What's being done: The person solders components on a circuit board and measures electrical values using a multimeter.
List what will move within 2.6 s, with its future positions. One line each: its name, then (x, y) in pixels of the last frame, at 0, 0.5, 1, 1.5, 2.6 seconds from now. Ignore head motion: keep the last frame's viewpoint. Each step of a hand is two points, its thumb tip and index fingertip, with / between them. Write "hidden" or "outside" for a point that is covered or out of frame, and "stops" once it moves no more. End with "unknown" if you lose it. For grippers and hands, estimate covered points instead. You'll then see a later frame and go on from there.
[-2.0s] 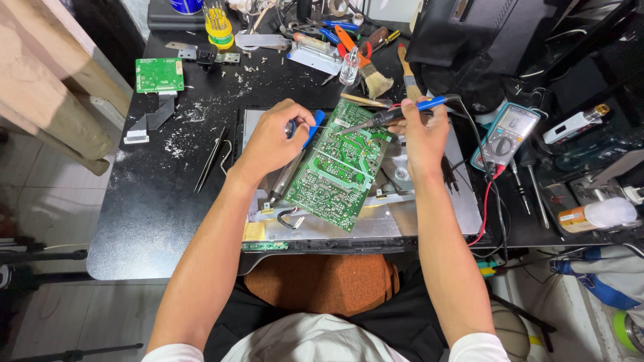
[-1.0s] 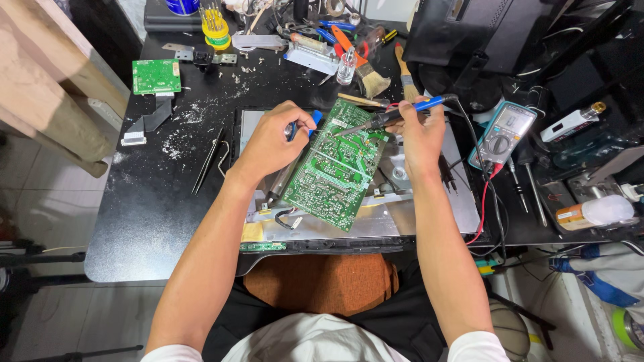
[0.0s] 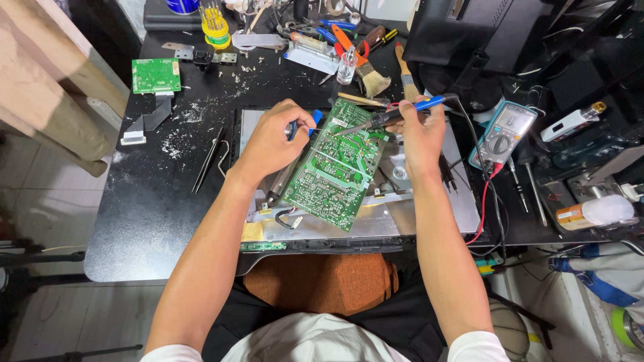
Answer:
blue-handled soldering iron: (393, 115) (394, 115) (392, 115) (392, 114) (404, 99)
small solder wire spool: (291, 130) (292, 132) (293, 132) (294, 133) (272, 110)
left hand: (305, 130)/(310, 126) (305, 129)/(310, 127) (306, 130)/(311, 126) (306, 132)/(312, 130) (292, 105)/(291, 96)
right hand: (405, 102)/(414, 97) (407, 101)/(416, 97) (405, 101)/(415, 97) (404, 102)/(413, 97) (421, 89)/(431, 89)

